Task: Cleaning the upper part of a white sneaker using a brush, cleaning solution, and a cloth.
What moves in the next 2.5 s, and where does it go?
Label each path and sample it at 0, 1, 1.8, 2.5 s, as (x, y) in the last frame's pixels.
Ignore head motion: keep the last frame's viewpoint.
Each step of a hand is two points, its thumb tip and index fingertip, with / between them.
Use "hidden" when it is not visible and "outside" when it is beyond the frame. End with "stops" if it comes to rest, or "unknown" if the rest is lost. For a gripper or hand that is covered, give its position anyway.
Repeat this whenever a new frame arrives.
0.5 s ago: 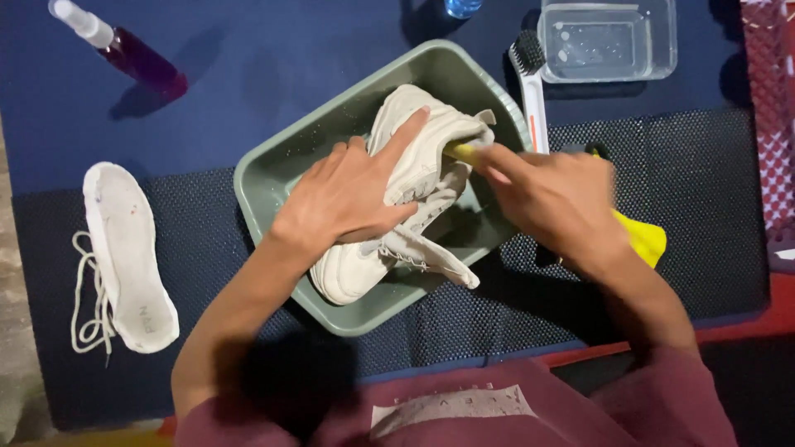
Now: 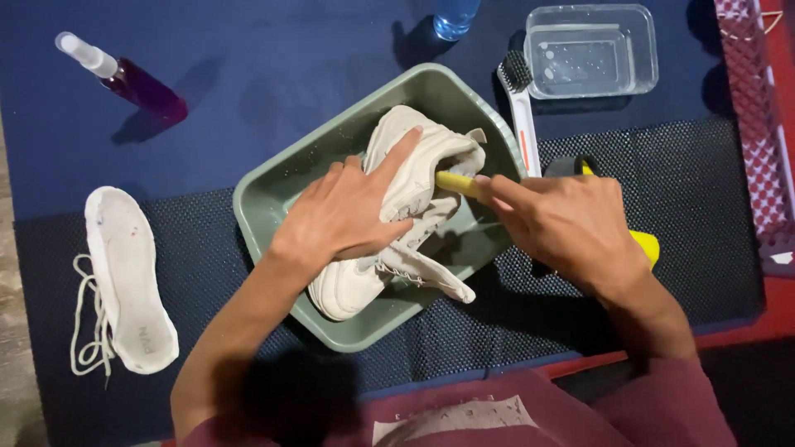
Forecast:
yellow-handled brush: (470, 186) (466, 164) (495, 170) (486, 180)
right hand: (480, 196)/(482, 182) (482, 175)/(503, 172) (498, 186)/(535, 177) (494, 185)/(522, 185)

